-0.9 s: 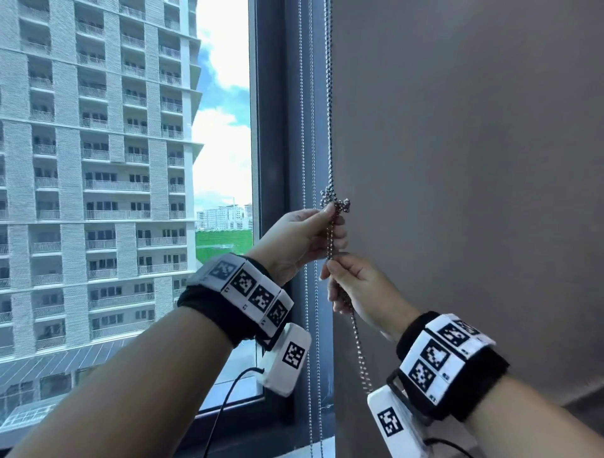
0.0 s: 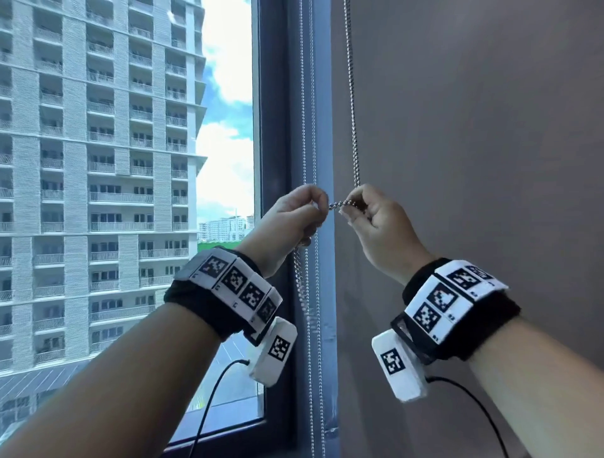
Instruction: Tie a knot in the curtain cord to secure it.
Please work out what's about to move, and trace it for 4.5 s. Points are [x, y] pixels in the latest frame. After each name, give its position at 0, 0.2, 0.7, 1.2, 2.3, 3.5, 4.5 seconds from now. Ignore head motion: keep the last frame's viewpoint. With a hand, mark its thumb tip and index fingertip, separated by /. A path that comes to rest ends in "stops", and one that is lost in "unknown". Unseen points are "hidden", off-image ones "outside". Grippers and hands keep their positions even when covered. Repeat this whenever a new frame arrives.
metal beaded curtain cord: [355, 199] [358, 183] [344, 177] [345, 176] [336, 191] [326, 199] [344, 218]
left hand: [321, 216]/[326, 214] [311, 209]/[337, 210] [342, 178]/[350, 190] [342, 185]/[343, 200] [329, 192]/[333, 195] [346, 184]/[347, 203] [353, 250]/[353, 245]
right hand: [342, 205]/[343, 212] [363, 180]/[364, 186] [363, 180]/[372, 173] [339, 176]/[332, 185] [356, 210]/[355, 236] [326, 265]/[329, 286] [322, 297]/[322, 312]

